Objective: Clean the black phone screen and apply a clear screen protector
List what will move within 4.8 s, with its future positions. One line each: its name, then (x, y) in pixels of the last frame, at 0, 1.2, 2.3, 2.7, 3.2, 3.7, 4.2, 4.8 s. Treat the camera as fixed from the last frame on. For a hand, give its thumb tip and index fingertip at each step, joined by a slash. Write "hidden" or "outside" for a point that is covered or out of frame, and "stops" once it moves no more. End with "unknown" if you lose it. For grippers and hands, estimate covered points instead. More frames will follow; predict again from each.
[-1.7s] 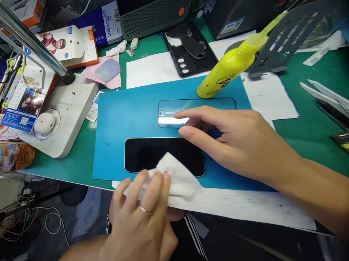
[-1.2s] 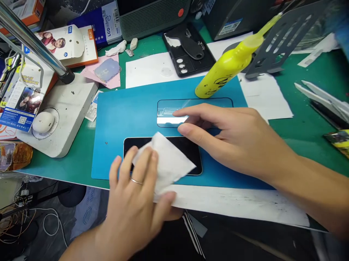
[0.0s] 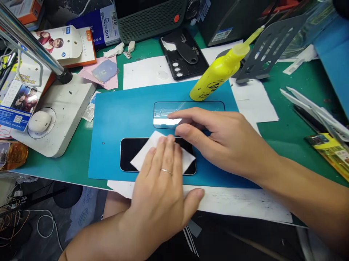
white cleaning wipe: (158, 151) (176, 156) (158, 153) (164, 160) (120, 164) (112, 171) (77, 137) (77, 137)
clear screen protector: (189, 113) (189, 113) (189, 113) (189, 113) (189, 113) (191, 116) (215, 111) (281, 178)
left hand: (205, 189)/(177, 147) (249, 213)/(200, 155) (220, 201)/(176, 149) (227, 221)/(185, 156) (135, 182)/(132, 154) (112, 170)/(119, 157) (125, 153)/(105, 91) (157, 147)/(180, 157)
right hand: (174, 126)/(164, 123) (204, 125)/(166, 121) (204, 122)/(164, 124) (217, 105)/(180, 110) (181, 127)/(179, 87) (179, 128)/(178, 91) (191, 130)/(186, 83) (251, 163)/(162, 119)

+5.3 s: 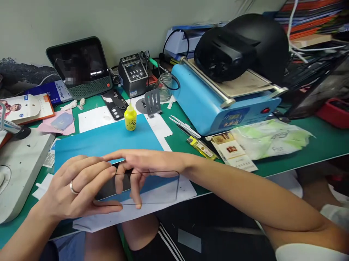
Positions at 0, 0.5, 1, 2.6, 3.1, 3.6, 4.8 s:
clear screen protector: (137, 188) (99, 178) (110, 186) (117, 187) (113, 186) (113, 185) (117, 182)
left hand: (117, 200)/(116, 175) (92, 197)/(84, 170) (108, 214)/(99, 172) (101, 208)/(96, 181) (101, 207)/(95, 182) (101, 205)/(96, 181) (98, 201)/(96, 174)
right hand: (121, 157)/(96, 163) (153, 191)/(111, 139) (132, 191)/(119, 161) (139, 183)/(120, 165) unknown

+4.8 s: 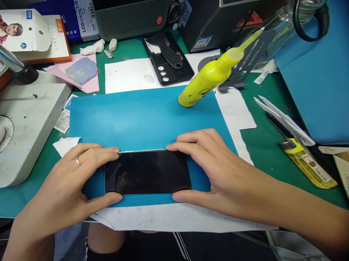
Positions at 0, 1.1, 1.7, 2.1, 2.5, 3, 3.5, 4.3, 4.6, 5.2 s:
white cleaning wipe: (67, 146) (67, 146) (67, 146) (67, 146) (75, 160) (82, 166) (102, 170) (98, 176) (108, 170) (153, 163)
clear screen protector: (147, 172) (149, 174) (150, 176) (145, 181) (154, 174) stops
left hand: (119, 192)/(121, 155) (122, 194)/(120, 156) (125, 202)/(122, 157) (123, 198)/(123, 160) (73, 176)/(75, 150) (80, 176)/(85, 176) (104, 181)/(103, 194) (102, 176)/(104, 190) (121, 189)/(130, 180) (184, 211)/(185, 173)
right hand: (169, 190)/(166, 151) (169, 191)/(166, 153) (168, 189)/(164, 153) (181, 191)/(170, 150) (176, 157)/(172, 149) (159, 143)/(150, 143) (157, 141)/(146, 136) (156, 143)/(147, 137) (160, 139)/(148, 138) (163, 131)/(150, 132)

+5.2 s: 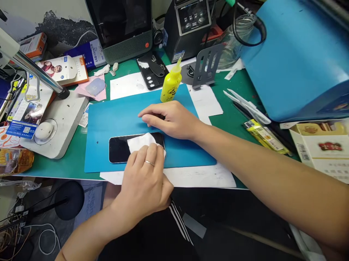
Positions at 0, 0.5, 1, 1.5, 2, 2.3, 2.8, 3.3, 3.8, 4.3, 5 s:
white cleaning wipe: (144, 144) (122, 148) (128, 148) (122, 137) (131, 140) (124, 139) (130, 137) (128, 136) (136, 141) (126, 139) (119, 131)
black smartphone: (134, 148) (134, 148) (146, 147) (142, 144) stops
left hand: (160, 170)/(162, 147) (128, 166)/(133, 148) (135, 170)/(139, 148) (132, 162)/(132, 138) (141, 167)/(142, 141) (129, 164)/(136, 141) (124, 160)/(139, 141) (127, 164)/(140, 143) (136, 173)/(152, 149) (133, 171)/(142, 145) (126, 158)/(126, 133)
right hand: (142, 118)/(139, 122) (142, 119)/(138, 122) (148, 146)/(150, 137) (152, 154)/(149, 137) (149, 155)/(148, 134) (145, 150)/(148, 132) (152, 119)/(153, 131) (153, 113)/(150, 130) (155, 109)/(149, 129) (154, 109)/(148, 128) (155, 105)/(146, 125)

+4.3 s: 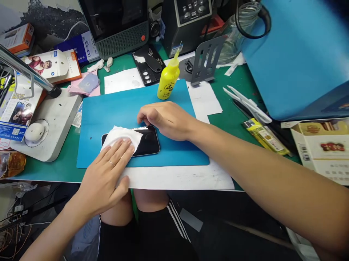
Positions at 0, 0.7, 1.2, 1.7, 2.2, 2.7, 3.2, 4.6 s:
white cleaning wipe: (122, 140) (114, 133) (142, 126) (141, 125) (112, 132) (142, 131) (145, 138) (110, 141)
left hand: (129, 174)/(138, 147) (122, 161)/(122, 134) (163, 155)/(155, 126) (156, 155)/(153, 127) (126, 157)/(124, 131) (161, 164)/(156, 134) (148, 169)/(159, 145) (113, 171)/(117, 145)
right hand: (149, 111)/(144, 129) (150, 106)/(142, 125) (154, 101)/(140, 120) (156, 100)/(139, 119) (153, 99)/(139, 120) (155, 99)/(139, 120) (156, 99)/(139, 120) (142, 125)/(148, 132)

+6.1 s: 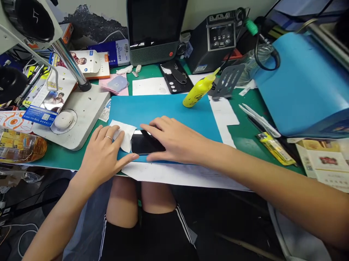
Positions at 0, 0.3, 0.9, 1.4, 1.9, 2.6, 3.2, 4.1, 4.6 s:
white cleaning wipe: (123, 134) (140, 132) (138, 132) (145, 127) stops
clear screen protector: (150, 142) (172, 128) (170, 127) (167, 127) (166, 127) stops
black smartphone: (150, 142) (172, 128) (170, 127) (167, 127) (166, 127) stops
left hand: (137, 153)/(126, 134) (156, 139)/(146, 126) (160, 134)/(148, 122) (158, 146)/(156, 117) (160, 144)/(154, 122) (161, 146)/(152, 124) (161, 145)/(155, 119) (162, 143)/(155, 122) (161, 146)/(156, 122)
right hand: (147, 159)/(142, 128) (165, 143)/(161, 114) (153, 153)/(155, 121) (148, 151)/(154, 120) (148, 151)/(155, 122) stops

